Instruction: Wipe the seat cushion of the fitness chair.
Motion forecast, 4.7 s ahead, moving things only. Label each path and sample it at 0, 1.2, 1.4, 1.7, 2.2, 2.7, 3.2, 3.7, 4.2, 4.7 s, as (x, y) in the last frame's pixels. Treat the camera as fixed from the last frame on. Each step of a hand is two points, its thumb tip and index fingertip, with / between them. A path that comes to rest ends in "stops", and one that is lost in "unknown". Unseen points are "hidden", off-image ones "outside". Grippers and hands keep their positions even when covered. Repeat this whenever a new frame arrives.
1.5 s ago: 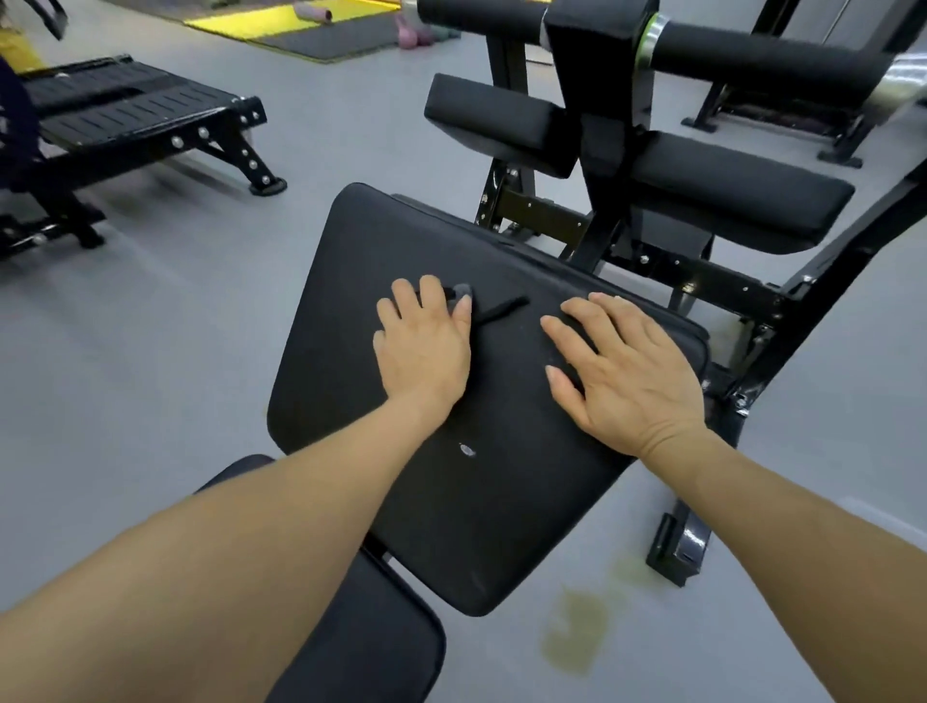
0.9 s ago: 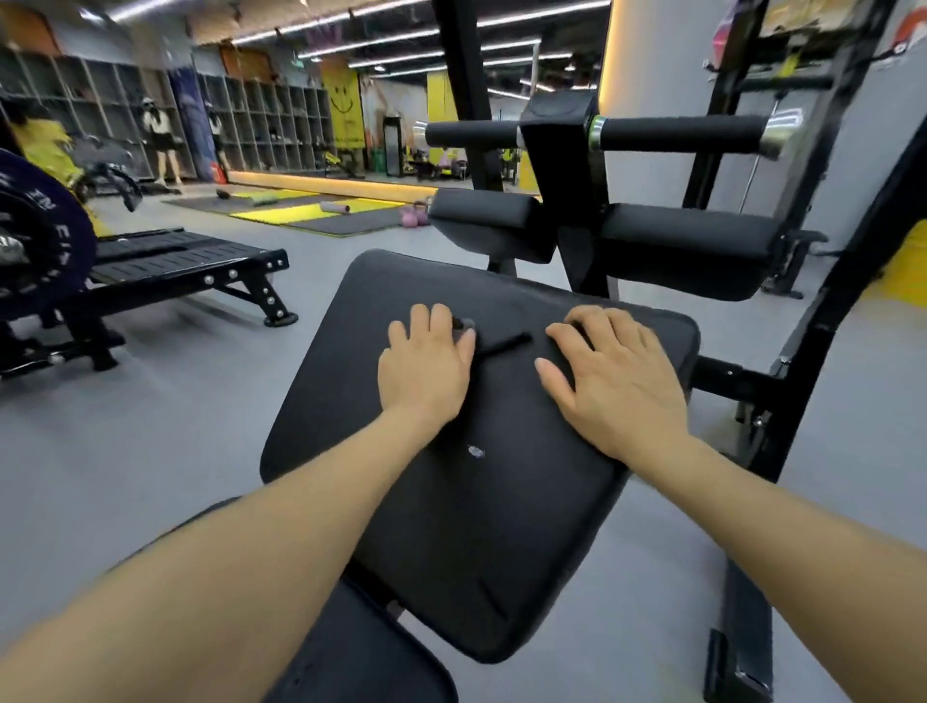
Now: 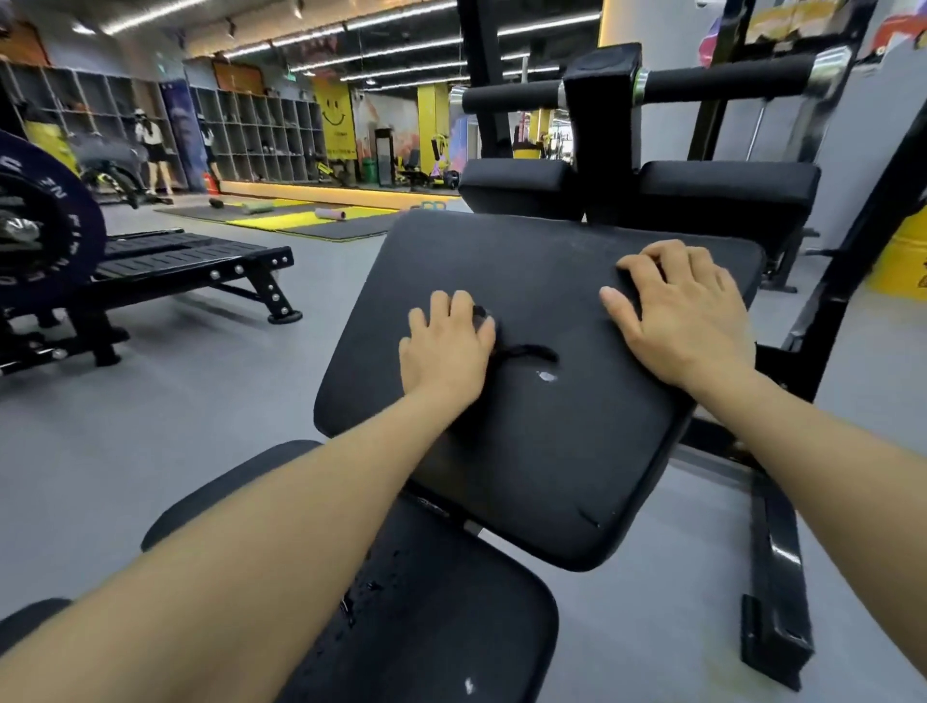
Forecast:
dark grey cleaning cloth: (479, 322) (504, 344) (552, 410) (565, 295) (585, 262) (610, 226) (630, 217) (677, 247) (733, 254) (758, 266)
left hand: (489, 317)/(462, 309) (511, 336)/(483, 334) (566, 411)/(532, 410) (574, 289)/(543, 279) (589, 259)/(560, 255) (620, 218)/(587, 210) (640, 213)/(606, 214) (694, 247)/(654, 245) (749, 236)/(711, 239) (772, 256)/(730, 255)
right hand: (607, 285)/(629, 261) (612, 280)/(635, 257) (613, 280)/(637, 261) (626, 276)/(640, 264) (705, 246)/(717, 230) (707, 245)/(713, 232) (707, 244)/(709, 235) (770, 242)/(737, 235) (768, 257)/(732, 255) (769, 287)/(735, 247)

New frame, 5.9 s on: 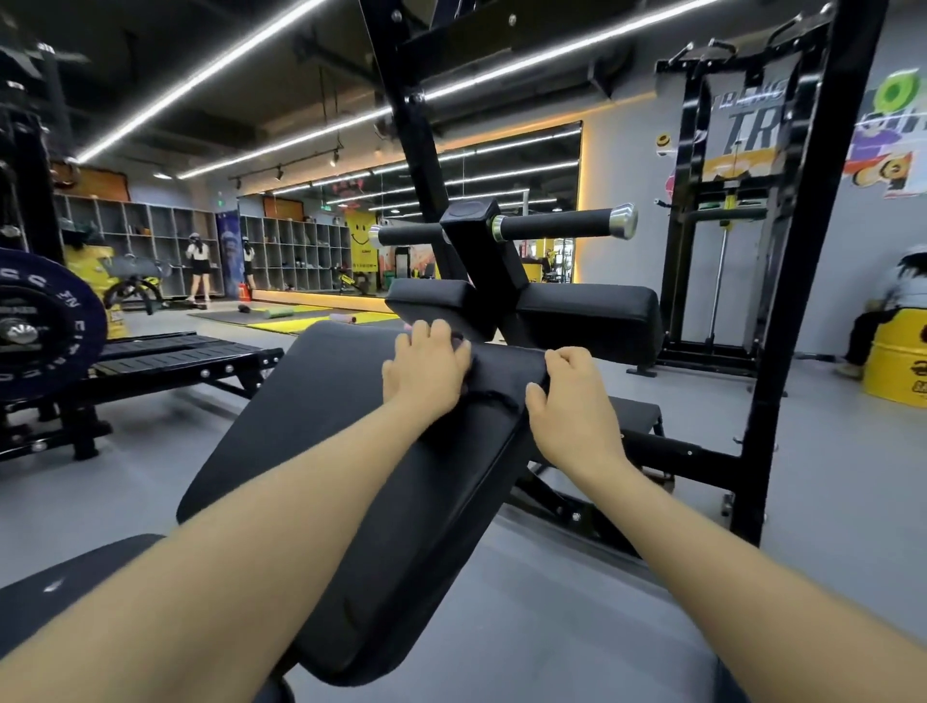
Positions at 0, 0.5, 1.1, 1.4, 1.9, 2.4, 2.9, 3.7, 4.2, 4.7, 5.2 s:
dark grey cleaning cloth: (459, 348) (455, 324) (493, 338) (503, 435) (455, 487) (414, 541) (363, 564) (398, 617) (440, 456) (376, 537) (359, 571)
left hand: (465, 342)/(444, 341) (449, 309)/(427, 310) (495, 329)/(470, 329) (522, 438)/(489, 428) (465, 488)/(434, 481) (426, 538)/(396, 531) (369, 540)/(345, 549) (416, 551)/(390, 571) (393, 399)/(467, 423) (343, 527)/(365, 504) (316, 555)/(338, 523)
right hand: (534, 376)/(540, 364) (527, 373)/(539, 357) (538, 385)/(543, 347) (540, 411)/(549, 350) (532, 452)/(539, 377) (508, 473)/(525, 398) (487, 489)/(513, 418) (459, 534)/(468, 461) (430, 464)/(427, 414) (376, 570)/(401, 548) (400, 602)/(385, 571)

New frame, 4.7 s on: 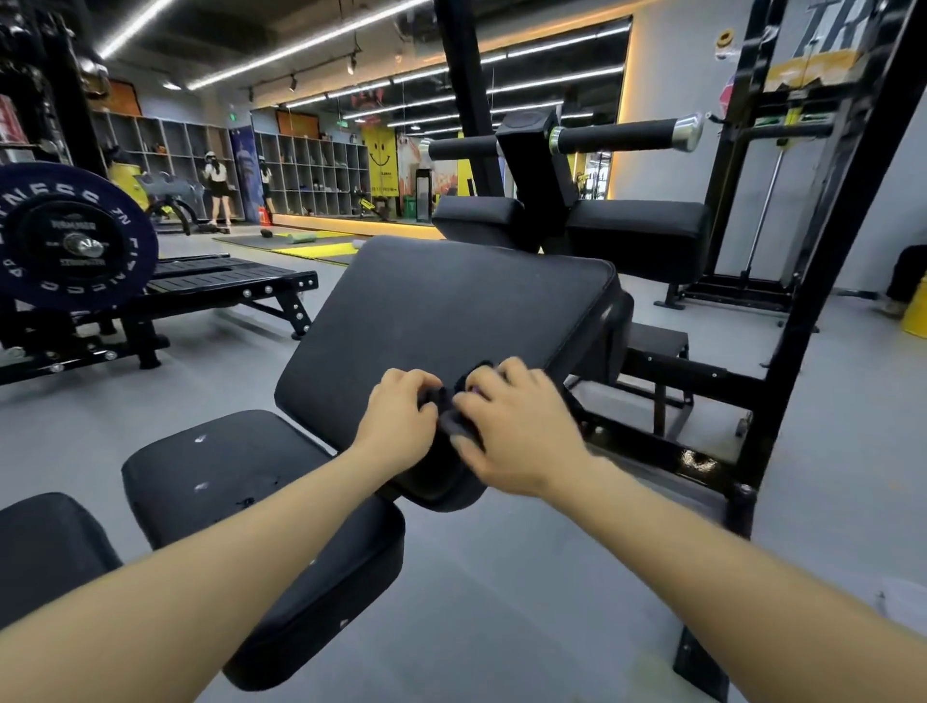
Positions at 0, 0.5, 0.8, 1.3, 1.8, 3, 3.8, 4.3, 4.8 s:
dark grey cleaning cloth: (461, 406) (445, 433) (499, 350) (448, 381) (317, 425) (254, 427) (227, 412) (194, 418) (174, 424)
left hand: (427, 402)/(442, 387) (407, 422)/(420, 400) (392, 433)/(408, 409) (338, 449)/(350, 430) (261, 444)/(271, 429) (208, 454)/(195, 457) (207, 453)/(197, 453) (153, 484)/(154, 466) (154, 484)/(156, 467)
right hand: (464, 427)/(478, 416) (478, 456)/(465, 433) (515, 360)/(509, 334) (452, 384)/(461, 363) (303, 446)/(318, 401) (250, 422)/(269, 399) (226, 412)/(249, 397) (188, 417)/(211, 398) (173, 421)/(197, 407)

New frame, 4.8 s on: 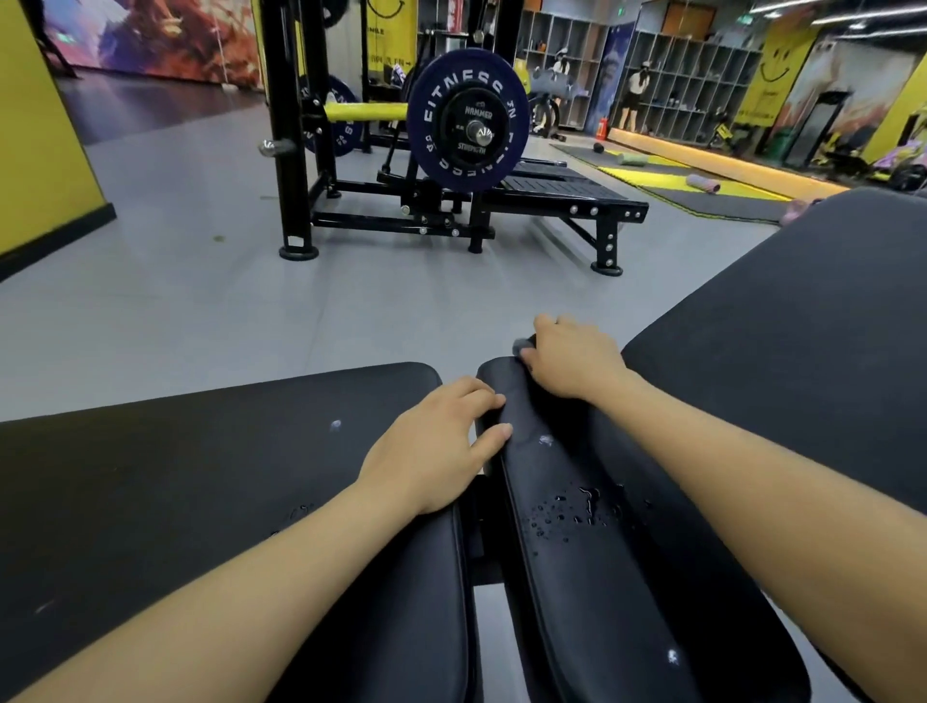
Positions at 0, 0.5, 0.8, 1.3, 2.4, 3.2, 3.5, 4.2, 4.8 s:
dark grey cleaning cloth: (524, 346) (518, 364) (524, 382) (513, 351) (491, 356) (476, 358) (494, 404) (531, 558) (566, 528)
left hand: (511, 417)/(511, 393) (511, 418)/(510, 392) (510, 420)/(510, 396) (508, 420)/(510, 393) (454, 434)/(445, 400) (454, 439)/(443, 405) (454, 438)/(443, 404) (450, 441)/(441, 416) (466, 455)/(444, 419)
right hand: (527, 344)/(547, 337) (518, 359)/(539, 350) (521, 379)/(541, 363) (511, 354)/(532, 343) (495, 352)/(513, 340) (479, 360)/(492, 343) (487, 402)/(505, 383) (516, 563)/(551, 538) (551, 534)/(576, 503)

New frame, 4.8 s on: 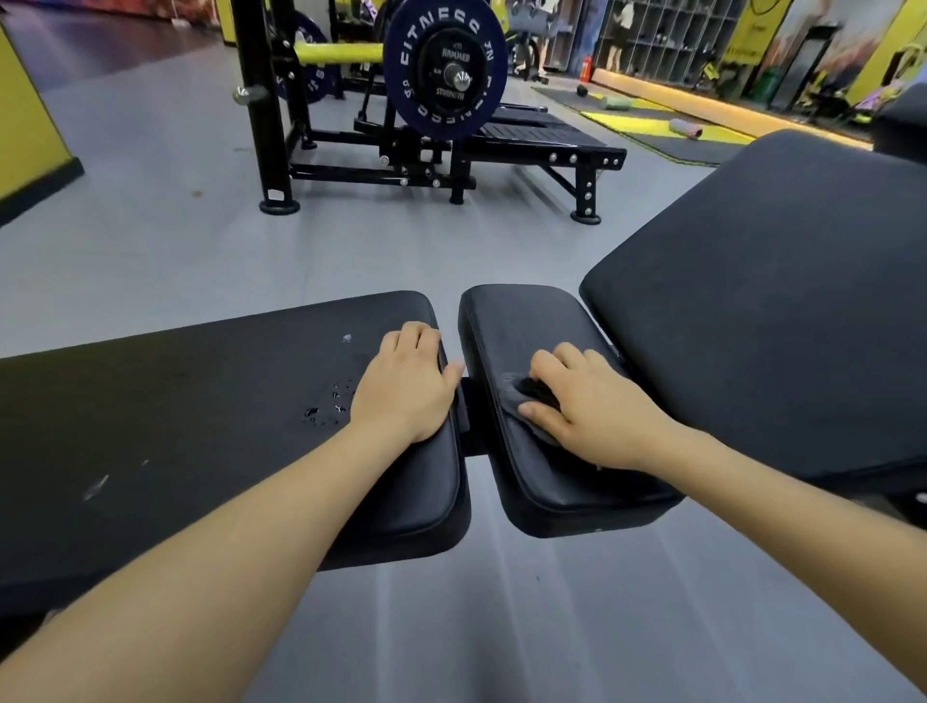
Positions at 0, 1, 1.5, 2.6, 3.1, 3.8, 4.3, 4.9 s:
dark grey cleaning cloth: (529, 397) (537, 303) (578, 339) (570, 326) (598, 388) (523, 439) (498, 451) (579, 442)
left hand: (454, 353)/(434, 330) (448, 353)/(435, 326) (447, 354)/(435, 333) (449, 355)/(433, 325) (446, 360)/(433, 361) (460, 398)/(444, 380) (462, 399)/(446, 380) (460, 398)/(443, 368)
right hand: (518, 399)/(537, 381) (537, 297)/(555, 283) (577, 326)/(600, 315) (572, 320)/(584, 304) (595, 376)/(614, 371) (514, 431)/(544, 424) (491, 444)/(513, 425) (570, 433)/(594, 416)

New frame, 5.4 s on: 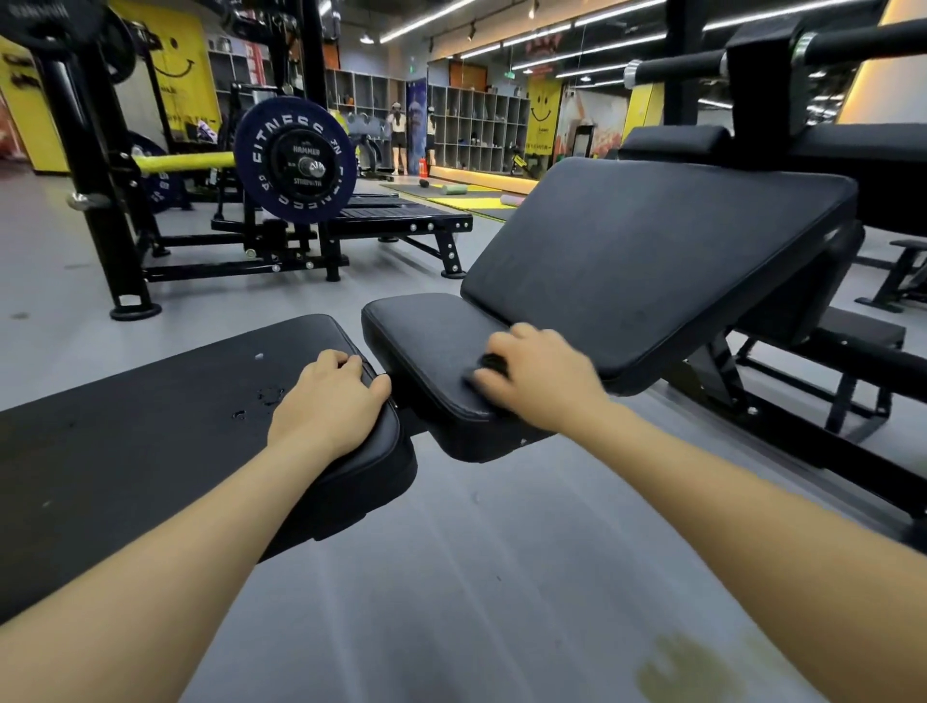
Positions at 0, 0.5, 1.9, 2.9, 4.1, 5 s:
dark grey cleaning cloth: (488, 371) (493, 362) (679, 376) (839, 226) (816, 257) (811, 260)
left hand: (381, 366)/(363, 360) (380, 366)/(363, 362) (553, 339)/(556, 321) (678, 325)/(712, 269) (665, 333)/(701, 282) (667, 332)/(704, 281)
right hand: (478, 364)/(495, 354) (481, 355)/(496, 343) (649, 327)/(658, 351) (895, 180)/(893, 191) (855, 222)/(853, 233) (852, 220)/(850, 233)

